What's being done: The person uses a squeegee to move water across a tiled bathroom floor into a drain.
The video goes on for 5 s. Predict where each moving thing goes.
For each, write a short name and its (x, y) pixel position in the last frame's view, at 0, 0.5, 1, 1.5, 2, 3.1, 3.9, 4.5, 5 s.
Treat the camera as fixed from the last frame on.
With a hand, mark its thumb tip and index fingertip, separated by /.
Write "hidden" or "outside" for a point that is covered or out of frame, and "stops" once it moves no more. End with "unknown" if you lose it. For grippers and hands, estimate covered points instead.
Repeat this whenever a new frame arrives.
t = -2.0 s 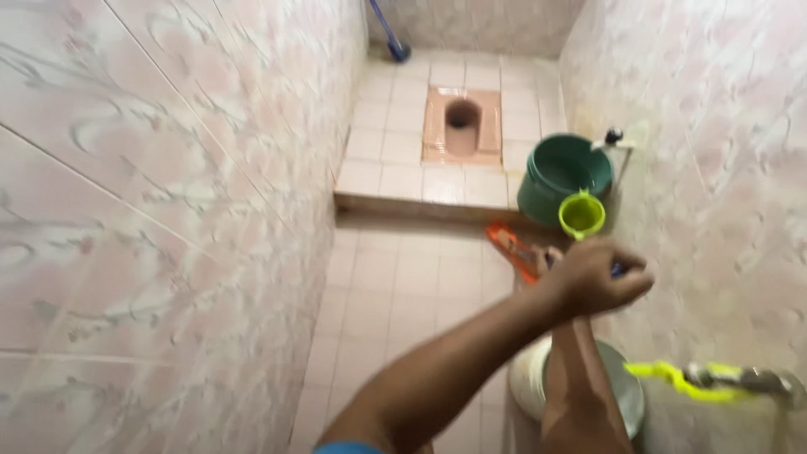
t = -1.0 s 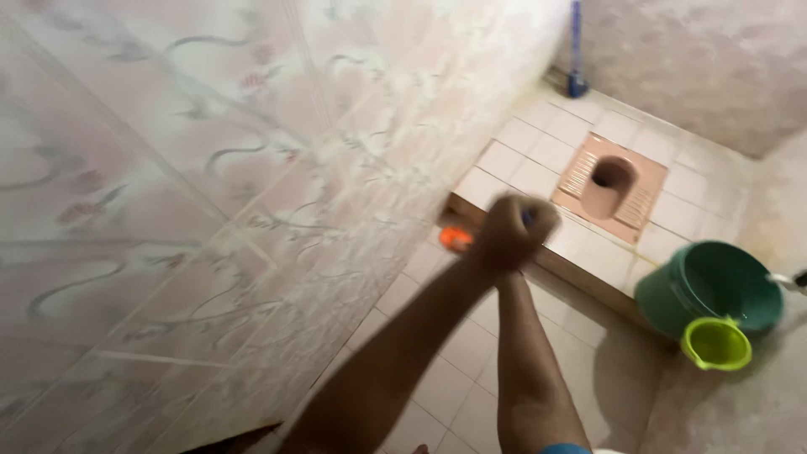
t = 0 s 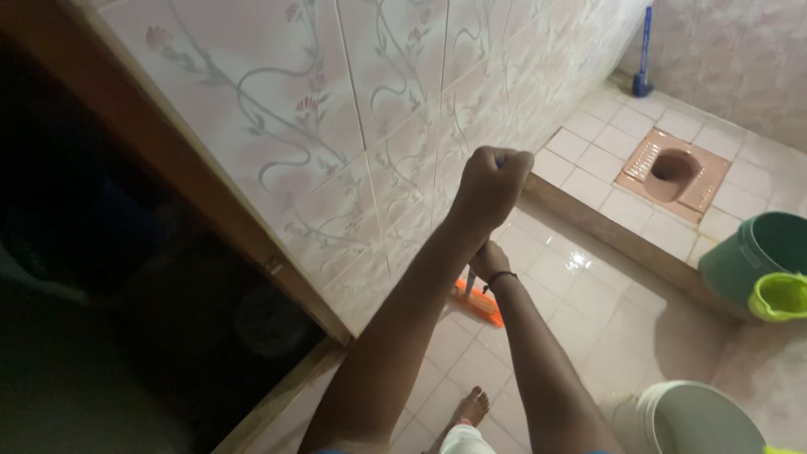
orange-headed floor squeegee with blue handle: (472, 282) (469, 298) (524, 231) (567, 178) (620, 206) (787, 259) outside outside outside
left hand: (524, 162)/(511, 191) (514, 179)/(505, 204) (524, 169)/(514, 186) (566, 134)/(556, 143) outside/(784, 169) outside outside outside outside
right hand: (462, 244)/(469, 245) (467, 242)/(467, 238) (498, 200)/(484, 200) (536, 188)/(528, 191) (649, 226)/(642, 233) (763, 280)/(761, 288) outside outside outside

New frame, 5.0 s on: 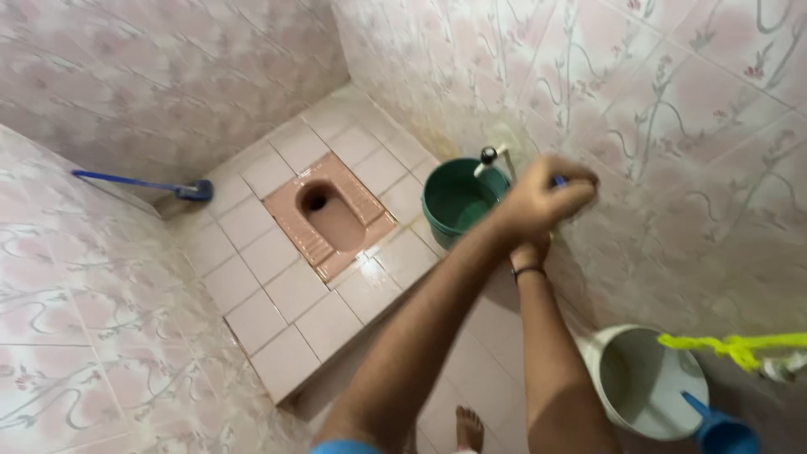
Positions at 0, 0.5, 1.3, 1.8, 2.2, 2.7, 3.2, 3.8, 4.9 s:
orange-headed floor squeegee with blue handle: (557, 184) (583, 252) (593, 251) (687, 200) (641, 238) (631, 273) (674, 310) (734, 377) (660, 295)
left hand: (588, 188)/(581, 199) (682, 182)/(652, 200) (780, 154)/(732, 176) (784, 199)/(749, 212) outside/(769, 176) (755, 223)/(707, 224) (754, 276)/(756, 252) (708, 362)/(717, 340) (653, 309)/(631, 294)
right hand: (508, 219)/(523, 206) (568, 236)/(571, 245) (563, 242)/(560, 255) (585, 225)/(599, 213) (594, 237)/(598, 235) (649, 197)/(672, 189) (692, 263)/(696, 262) outside (740, 244)/(734, 272)

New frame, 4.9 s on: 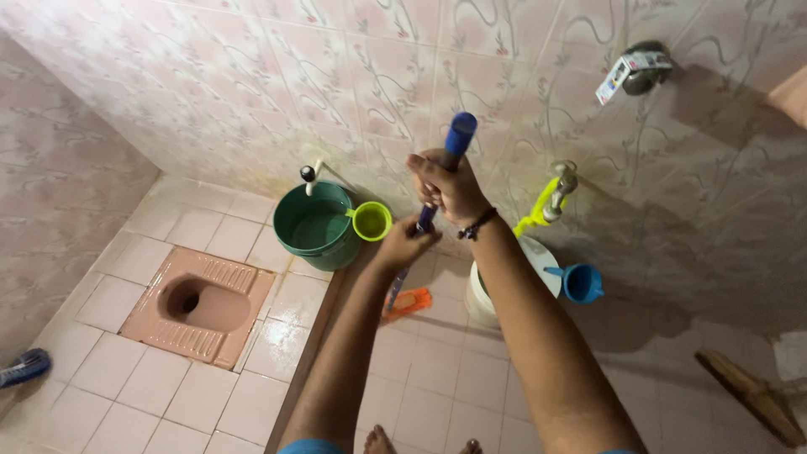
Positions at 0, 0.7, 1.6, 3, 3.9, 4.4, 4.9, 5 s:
orange-headed floor squeegee with blue handle: (422, 224) (336, 169) (123, 371) outside outside outside outside outside
left hand: (441, 237)/(429, 235) (350, 163)/(343, 175) (169, 368)/(127, 356) outside outside outside outside outside
right hand: (412, 164)/(427, 183) outside/(392, 103) (102, 363)/(113, 368) outside outside outside outside outside

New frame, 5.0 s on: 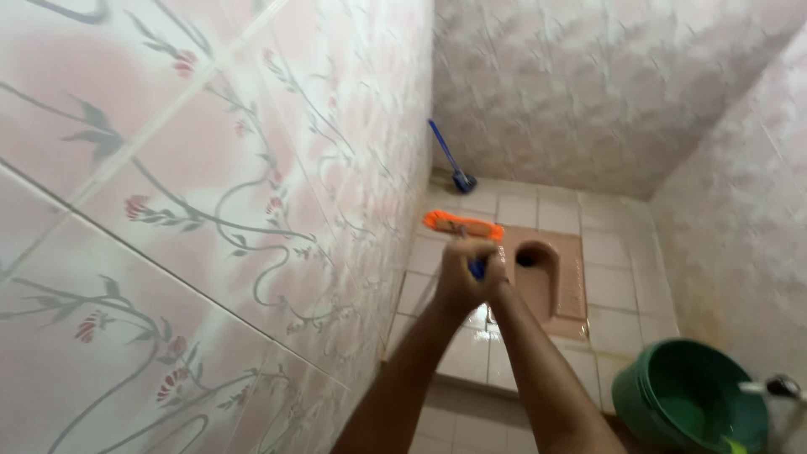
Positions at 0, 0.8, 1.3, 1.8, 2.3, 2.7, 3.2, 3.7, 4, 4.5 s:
orange-headed floor squeegee with blue handle: (463, 235) (587, 266) (570, 201) (582, 201) (631, 208) (618, 211) (601, 213) (581, 222) (556, 228) (565, 219)
left hand: (495, 259)/(489, 265) (559, 311)/(564, 312) (569, 251)/(570, 254) (586, 261)/(586, 260) (594, 197)/(584, 211) (635, 163)/(624, 176) (605, 187)/(607, 193) (558, 190)/(559, 202) (512, 157)/(510, 178) (525, 160)/(535, 178)
right hand: (471, 244)/(459, 242) (547, 285)/(553, 287) (527, 234)/(535, 238) (544, 243)/(548, 246) (565, 219)/(572, 221) (581, 235)/(584, 241) (574, 229)/(581, 229) (564, 234)/(567, 234) (539, 248)/(545, 247) (557, 240)/(559, 238)

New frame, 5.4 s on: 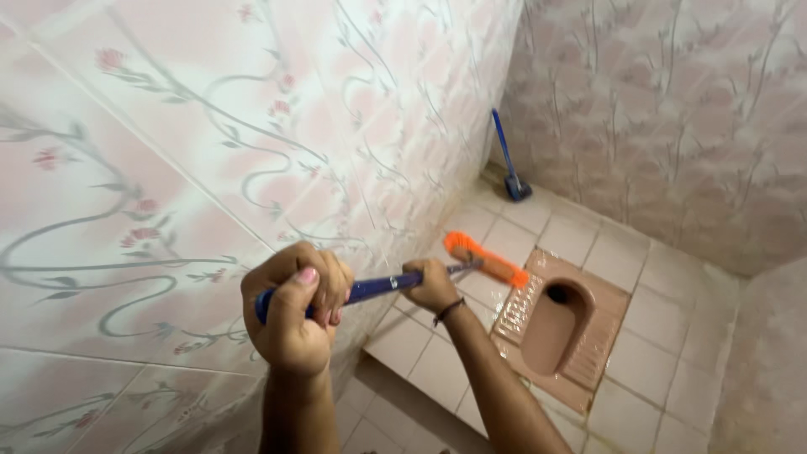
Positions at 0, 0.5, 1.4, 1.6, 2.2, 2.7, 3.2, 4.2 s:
orange-headed floor squeegee with blue handle: (406, 280) (420, 294) outside outside (423, 359) (458, 322) (426, 373) outside
left hand: (304, 277)/(312, 309) (363, 358)/(364, 364) outside outside outside (409, 450)/(412, 447) outside unknown
right hand: (406, 279)/(410, 281) (427, 284)/(436, 284) (314, 411)/(320, 390) (360, 423)/(358, 405) (446, 318)/(447, 324) (455, 309)/(469, 314) (448, 332)/(449, 339) outside

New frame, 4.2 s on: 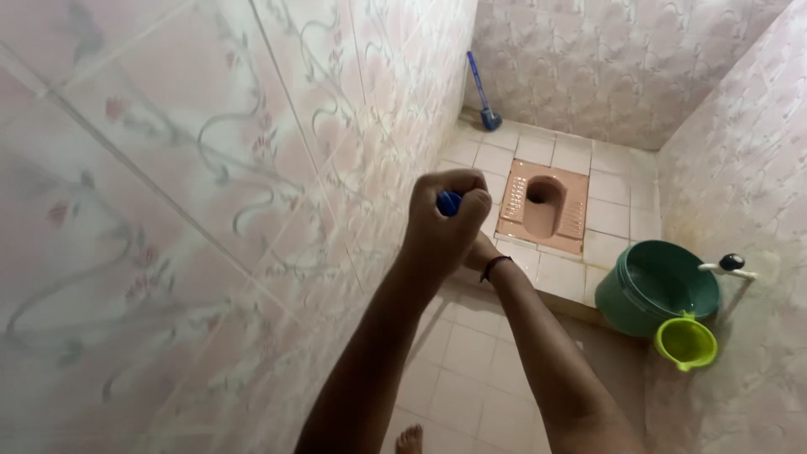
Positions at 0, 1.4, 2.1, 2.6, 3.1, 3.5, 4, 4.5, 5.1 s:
orange-headed floor squeegee with blue handle: (450, 203) (459, 368) (437, 322) (429, 323) (405, 318) (578, 395) (704, 451) (705, 410) (703, 448)
left hand: (480, 197)/(474, 215) (564, 275)/(544, 271) (537, 330)/(521, 336) (531, 331)/(513, 344) (496, 300)/(474, 326) (556, 323)/(541, 359) (786, 408)/(771, 434) outside/(795, 374) (785, 423)/(748, 429)
right hand: (435, 231)/(436, 223) (450, 288)/(450, 256) (479, 291)/(464, 285) (487, 281)/(464, 270) (467, 276)/(452, 279) (513, 329)/(520, 334) (630, 356)/(649, 346) (650, 374)/(659, 376) (640, 351)/(620, 336)

